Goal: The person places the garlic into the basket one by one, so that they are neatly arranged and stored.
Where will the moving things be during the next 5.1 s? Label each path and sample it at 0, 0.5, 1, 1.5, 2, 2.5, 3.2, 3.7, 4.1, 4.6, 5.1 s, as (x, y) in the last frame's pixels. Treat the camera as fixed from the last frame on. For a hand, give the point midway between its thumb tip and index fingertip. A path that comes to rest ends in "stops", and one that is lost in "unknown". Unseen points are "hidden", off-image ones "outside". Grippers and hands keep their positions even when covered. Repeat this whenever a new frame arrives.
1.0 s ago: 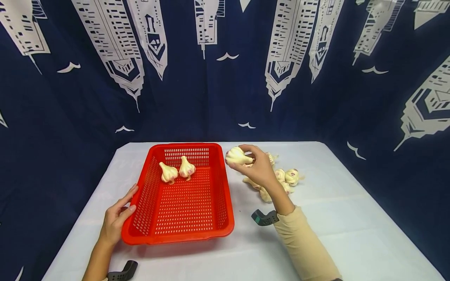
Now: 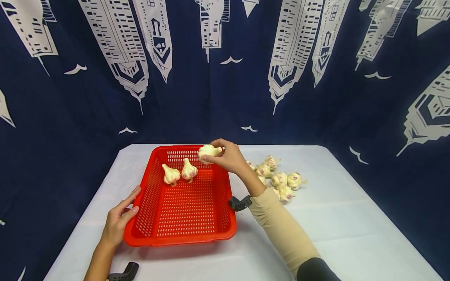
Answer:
white garlic bulb: (207, 153) (197, 156) (194, 163) (200, 169) (201, 171) (209, 172) stops
right hand: (212, 152) (201, 154) (199, 162) (205, 169) (206, 170) (204, 161) (211, 152) (214, 153) (221, 153) (238, 158) (258, 166)

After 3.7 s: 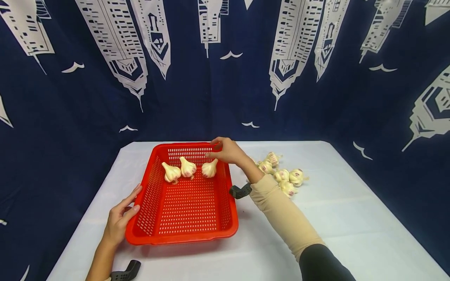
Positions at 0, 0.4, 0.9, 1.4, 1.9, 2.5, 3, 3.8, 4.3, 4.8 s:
white garlic bulb: (273, 192) (273, 192) (273, 192) (273, 192) (273, 192) (273, 196) (270, 199) (266, 188) (262, 183) (256, 179)
right hand: (214, 150) (221, 150) (239, 155) (259, 164) (274, 175) (277, 193) (275, 199) (270, 189) (266, 183) (260, 180)

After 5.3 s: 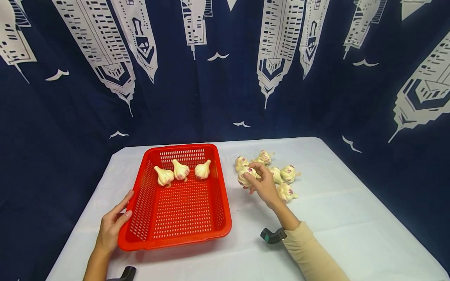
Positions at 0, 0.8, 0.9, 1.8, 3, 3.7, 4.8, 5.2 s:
white garlic bulb: (247, 177) (237, 168) (235, 166) (209, 158) (168, 159) (154, 171) (159, 186) (160, 189)
right hand: (251, 171) (240, 167) (238, 165) (211, 158) (172, 162) (159, 172) (165, 188) (166, 189)

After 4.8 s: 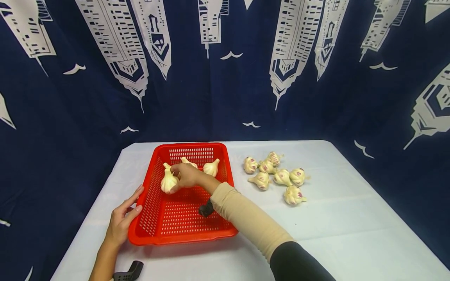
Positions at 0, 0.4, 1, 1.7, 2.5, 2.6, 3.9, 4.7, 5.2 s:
right hand: (175, 185) (175, 186) (174, 176) (174, 161) (194, 159) (197, 159) (252, 163) (288, 170) (302, 177)

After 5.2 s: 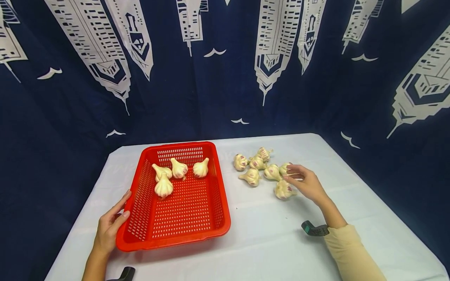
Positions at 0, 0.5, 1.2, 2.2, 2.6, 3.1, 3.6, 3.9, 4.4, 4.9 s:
white garlic bulb: (283, 190) (284, 189) (283, 189) (276, 180) (270, 179) (258, 172) (249, 166) (241, 163) (228, 158) (215, 154)
right hand: (290, 172) (289, 188) (287, 188) (277, 180) (271, 178) (262, 170) (253, 168) (246, 167) (234, 161) (221, 156)

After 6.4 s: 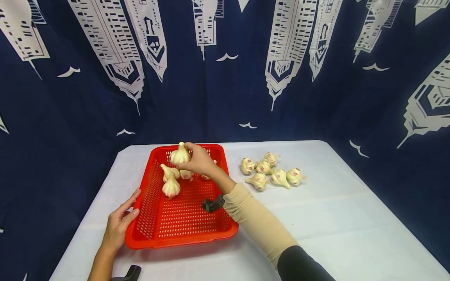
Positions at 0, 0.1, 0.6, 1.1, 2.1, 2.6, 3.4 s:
white garlic bulb: (180, 156) (178, 160) (181, 173) (183, 183) (184, 183) stops
right hand: (185, 158) (182, 161) (186, 175) (188, 183) (191, 183) (190, 177) (202, 157)

